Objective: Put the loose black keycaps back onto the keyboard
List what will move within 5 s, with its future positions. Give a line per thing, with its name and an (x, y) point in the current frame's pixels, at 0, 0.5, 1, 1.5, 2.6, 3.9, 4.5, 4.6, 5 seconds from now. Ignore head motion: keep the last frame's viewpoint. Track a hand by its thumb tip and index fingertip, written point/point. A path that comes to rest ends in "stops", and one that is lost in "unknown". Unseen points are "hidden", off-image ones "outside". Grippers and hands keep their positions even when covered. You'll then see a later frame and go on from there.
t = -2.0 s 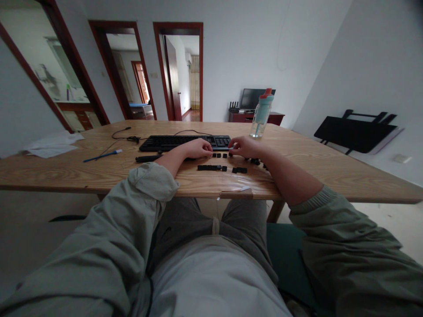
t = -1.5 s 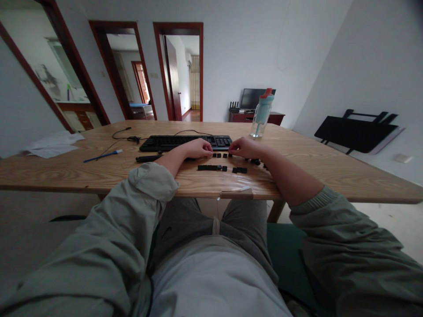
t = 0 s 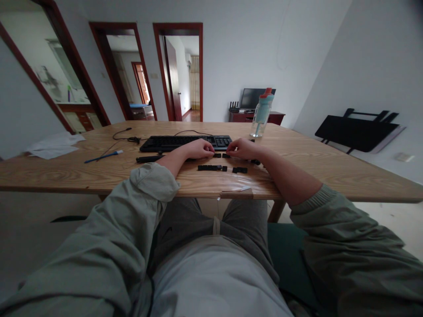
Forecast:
black keycap: hidden hidden hidden hidden hidden (244, 150) (236, 155) stops
right hand: (228, 154)/(227, 155) (227, 154)/(225, 155) (226, 155)/(225, 155) (237, 157)/(238, 157) (236, 155)/(233, 155) (246, 155)/(244, 151) (239, 157)/(236, 154) stops

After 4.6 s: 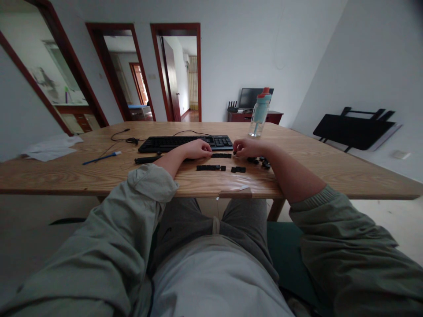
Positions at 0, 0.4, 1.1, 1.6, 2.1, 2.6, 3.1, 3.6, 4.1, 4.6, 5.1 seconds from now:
right hand: (238, 157)/(235, 154) (238, 156)/(235, 154) (238, 158)/(234, 154) (238, 159)/(237, 156) (235, 158)/(235, 156) (234, 157)/(235, 156) (233, 157)/(232, 156) (236, 151)/(238, 150) (245, 152)/(244, 148) stops

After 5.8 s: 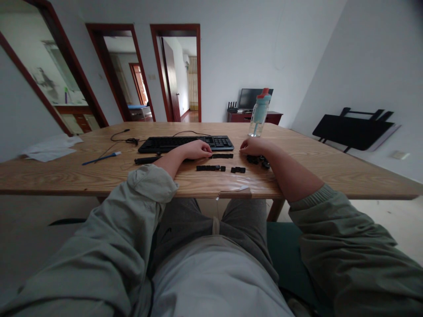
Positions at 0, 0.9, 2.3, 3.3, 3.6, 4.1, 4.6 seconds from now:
black keycap: hidden hidden (240, 138) (236, 140) (234, 146) (235, 155) (236, 157)
right hand: (242, 153)/(242, 152) (250, 151)/(248, 149) (239, 139)/(240, 138) (235, 140)/(234, 141) (234, 147)/(232, 147) (237, 155)/(235, 155) (237, 155)/(235, 154)

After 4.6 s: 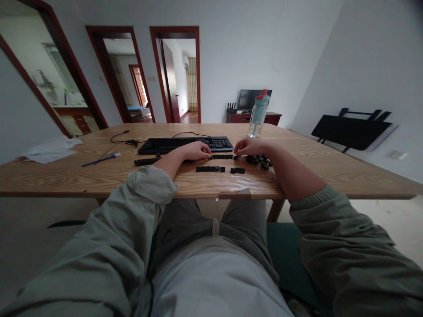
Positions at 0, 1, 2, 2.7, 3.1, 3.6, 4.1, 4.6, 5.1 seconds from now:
right hand: (236, 156)/(234, 155) (237, 155)/(237, 154) (236, 155)/(234, 155) (234, 156)/(233, 156) (233, 156)/(234, 156) (234, 155)/(234, 156) (234, 154)/(234, 155) (248, 155)/(246, 153) (241, 150)/(238, 149)

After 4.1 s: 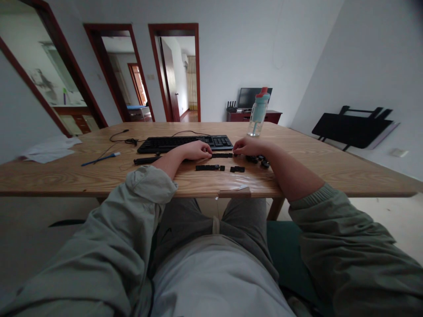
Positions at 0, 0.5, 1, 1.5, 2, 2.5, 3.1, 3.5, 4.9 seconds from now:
right hand: (234, 153)/(234, 154) (248, 154)/(246, 152) (241, 148)/(238, 147) (236, 147)/(232, 143) (239, 153)/(236, 150) (242, 147)/(240, 149) (238, 157)/(237, 155) (238, 150)/(236, 151) (236, 158)/(235, 155)

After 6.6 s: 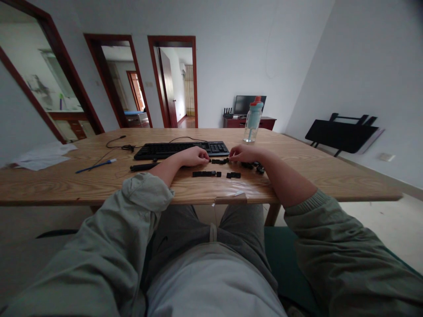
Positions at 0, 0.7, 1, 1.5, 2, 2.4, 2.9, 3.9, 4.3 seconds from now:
left hand: (209, 163)/(208, 162) (207, 162)/(207, 160) (208, 162)/(209, 161) (207, 163)/(207, 161) (206, 160)/(205, 162) (206, 158)/(204, 161) (206, 160)/(205, 160) (186, 156)/(184, 155) (187, 151)/(184, 152)

